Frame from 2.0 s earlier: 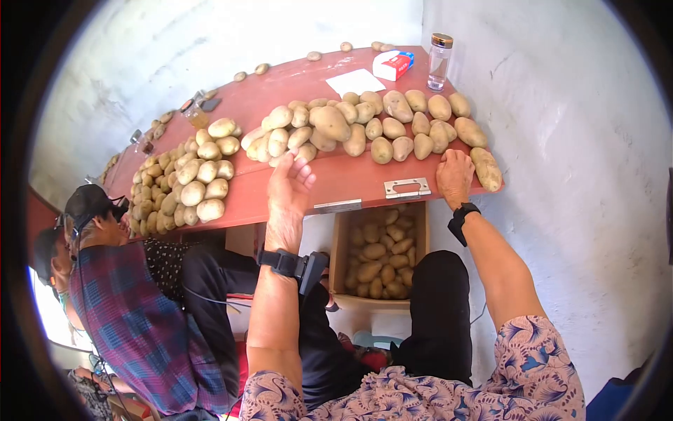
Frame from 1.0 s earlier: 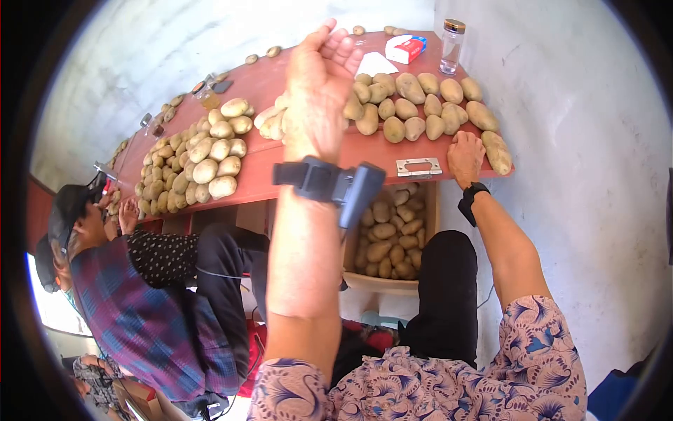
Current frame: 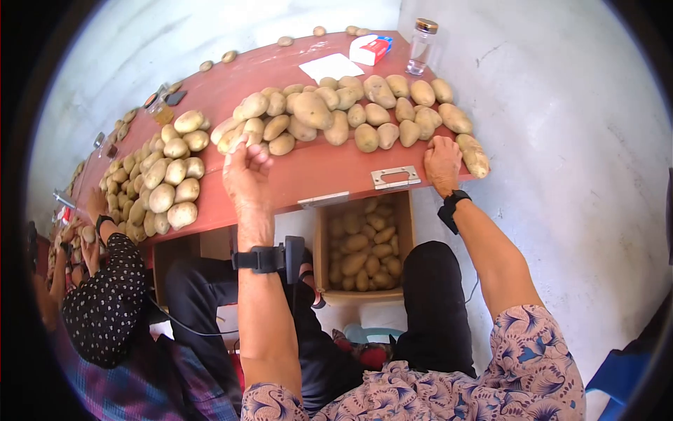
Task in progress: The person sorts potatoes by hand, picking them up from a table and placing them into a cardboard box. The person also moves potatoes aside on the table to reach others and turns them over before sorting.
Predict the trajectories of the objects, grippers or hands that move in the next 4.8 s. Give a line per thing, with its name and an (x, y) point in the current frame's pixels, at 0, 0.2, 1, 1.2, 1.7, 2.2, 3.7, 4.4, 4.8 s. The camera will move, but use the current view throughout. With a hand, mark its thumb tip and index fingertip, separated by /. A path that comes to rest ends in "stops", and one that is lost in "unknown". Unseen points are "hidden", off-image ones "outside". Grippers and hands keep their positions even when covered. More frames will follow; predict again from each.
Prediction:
round yellowish potato: (366, 138) (366, 138) (366, 138) (366, 138) (366, 138) (366, 138) (348, 162) hidden hidden
left hand: (241, 143)/(246, 136) (243, 146)/(249, 139) (253, 147)/(260, 139) (251, 149)/(257, 141) (281, 142)/(287, 136) (281, 142)/(286, 137) (274, 149)/(279, 143) (297, 147)/(303, 142) (294, 147)/(300, 142)
right hand: (431, 149)/(433, 145) (430, 151)/(433, 146) (431, 150)/(434, 146) (431, 151)/(433, 146) (431, 152)/(432, 147) (357, 154)/(362, 148) (354, 176)/(347, 152) (380, 155)/(375, 141) (378, 146)/(377, 133)

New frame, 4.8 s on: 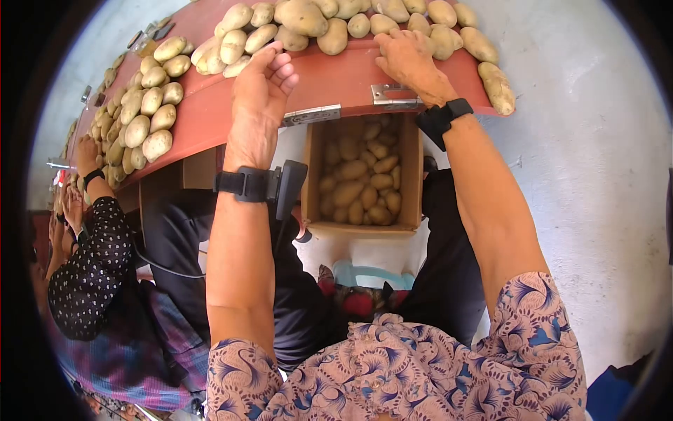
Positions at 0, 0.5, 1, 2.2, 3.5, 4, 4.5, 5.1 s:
oblong tan potato: (442, 43) (442, 43) (442, 43) (442, 43) (442, 43) (438, 36) (417, 47) (384, 66)
left hand: (270, 48)/(279, 43) (248, 53)/(258, 47) (257, 50)/(267, 45) (283, 46)/(292, 43) (266, 52)/(276, 49) (265, 53)/(275, 50) (266, 54)/(278, 49) (272, 51)/(284, 47)
right hand: (382, 56)/(381, 42) (375, 59)/(374, 51) (370, 77)/(368, 64) (407, 48)/(411, 31) (369, 58)/(369, 51) (430, 42)/(439, 21) (418, 45)/(408, 26) (371, 53)/(362, 45)

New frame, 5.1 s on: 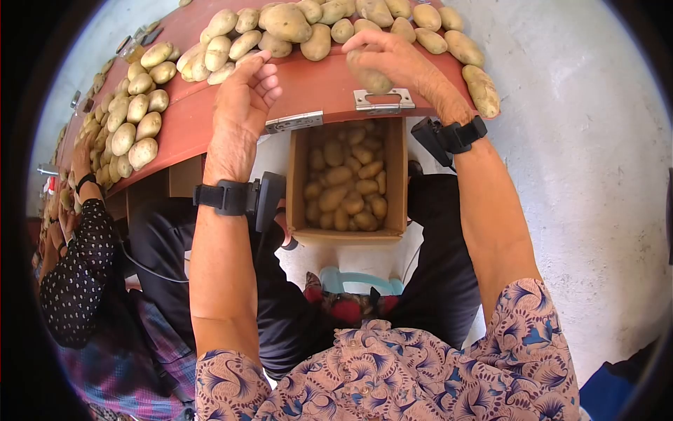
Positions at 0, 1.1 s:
left hand: (257, 58)/(269, 53) (272, 55)/(282, 52)
right hand: (356, 59)/(348, 51) (346, 104)/(336, 92)

